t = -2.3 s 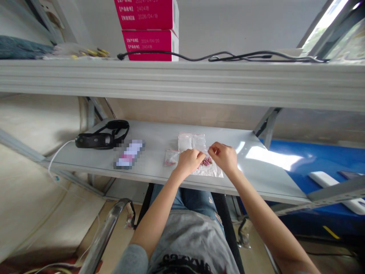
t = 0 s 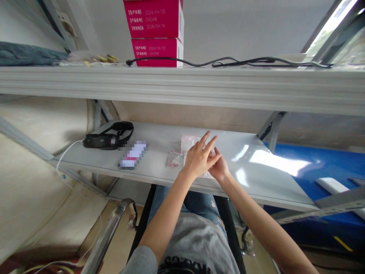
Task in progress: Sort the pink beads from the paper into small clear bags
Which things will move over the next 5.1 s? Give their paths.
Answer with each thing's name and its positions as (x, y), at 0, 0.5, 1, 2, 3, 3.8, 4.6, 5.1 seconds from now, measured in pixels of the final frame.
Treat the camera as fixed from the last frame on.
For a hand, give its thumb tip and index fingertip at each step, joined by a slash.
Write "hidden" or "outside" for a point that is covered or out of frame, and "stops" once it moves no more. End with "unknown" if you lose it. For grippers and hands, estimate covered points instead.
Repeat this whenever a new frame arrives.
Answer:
small clear zip bag: hidden (210, 153) (204, 152) (189, 146) (198, 142) (202, 145) stops
small clear zip bag with red seal: (175, 160) (175, 160) (175, 160) (175, 160) (175, 160) (175, 158) (183, 161) (200, 164)
left hand: (219, 156)/(218, 138) (216, 155)/(216, 148) (208, 154)/(208, 148) (189, 156)/(188, 152) (203, 164)/(199, 151) (180, 162)/(177, 155) (183, 159)/(183, 160) (190, 159)/(192, 159)

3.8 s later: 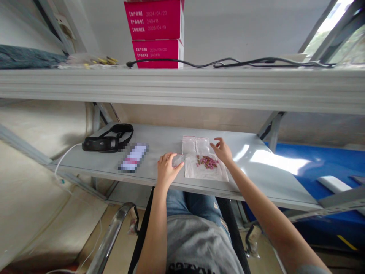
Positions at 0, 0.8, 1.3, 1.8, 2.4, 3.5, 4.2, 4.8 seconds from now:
small clear zip bag with red seal: (177, 160) (186, 163) (204, 166) (207, 164) (207, 168) (208, 165) stops
left hand: (182, 164)/(178, 156) (184, 160)/(185, 162) (192, 161)/(194, 160) (209, 164)/(208, 171) (203, 167)/(204, 173) (206, 169)/(206, 170) (200, 161)/(195, 157) (199, 162)/(198, 157)
right hand: (212, 144)/(214, 140) (211, 160)/(207, 156) (212, 160)/(212, 165) (209, 167)/(208, 168) (207, 168)/(207, 169) (209, 169)/(203, 168) (215, 158)/(209, 158) (214, 158)/(210, 160)

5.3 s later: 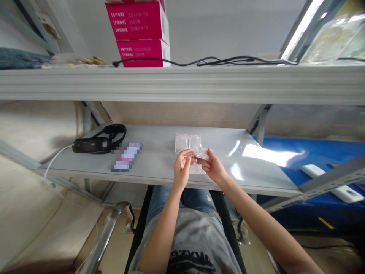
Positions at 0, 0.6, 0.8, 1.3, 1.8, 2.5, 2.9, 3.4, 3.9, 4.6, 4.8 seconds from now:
left hand: (190, 156)/(191, 151) (203, 164)/(200, 151) (202, 162)/(199, 152) (208, 162)/(207, 158) (199, 161)/(201, 156) (195, 159)/(191, 151) (194, 160)/(189, 152) (195, 160)/(191, 155) (198, 164)/(194, 154) (200, 163)/(197, 153) (198, 162)/(199, 157)
right hand: (207, 150)/(206, 156) (206, 152)/(208, 161) (205, 152)/(206, 161) (206, 151)/(208, 162) (206, 152)/(209, 161) (203, 155)/(207, 162) (202, 155)/(205, 163) (205, 152)/(209, 162) (211, 151)/(211, 157) (212, 150)/(213, 159) (212, 150)/(213, 160)

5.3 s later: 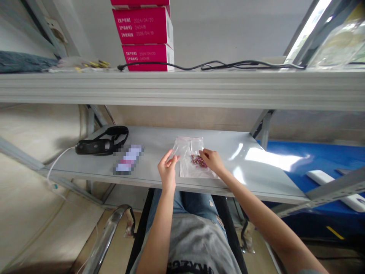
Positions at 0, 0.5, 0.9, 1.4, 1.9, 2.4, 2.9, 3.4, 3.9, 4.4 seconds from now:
small clear zip bag with red seal: (180, 148) (179, 149) (180, 149) (180, 149) (188, 145) (186, 145) stops
left hand: (177, 156)/(172, 150) (175, 157)/(169, 153) (176, 158)/(173, 153) (177, 158)/(174, 152) (188, 149)/(184, 140) (188, 146)/(190, 143) (173, 138)/(172, 142) (173, 141)/(172, 142) stops
right hand: (200, 152)/(204, 160) (197, 156)/(198, 159) (196, 156)/(198, 157) (197, 155)/(197, 157) (194, 141)/(194, 144) (201, 143)/(202, 140) (222, 149)/(221, 149) (218, 152)/(217, 150) stops

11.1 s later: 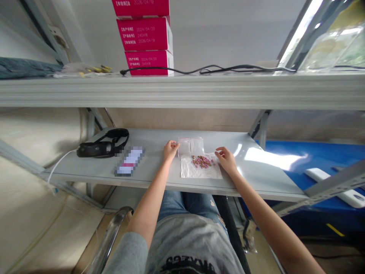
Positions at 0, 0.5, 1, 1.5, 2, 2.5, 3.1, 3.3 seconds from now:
small clear zip bag with red seal: (184, 147) (184, 147) (180, 145) (203, 162) (199, 164) (196, 165) stops
left hand: (179, 144)/(176, 144) (179, 146)/(176, 144) (176, 145)/(176, 142) (205, 168)/(206, 158) (204, 173)/(201, 155) (199, 171)/(196, 156) stops
right hand: (216, 153)/(216, 151) (216, 153)/(216, 151) (214, 151)/(214, 150) (205, 159)/(207, 165) (202, 160)/(206, 168) (208, 169)/(209, 168) (201, 165)/(200, 166) (205, 165)/(203, 164)

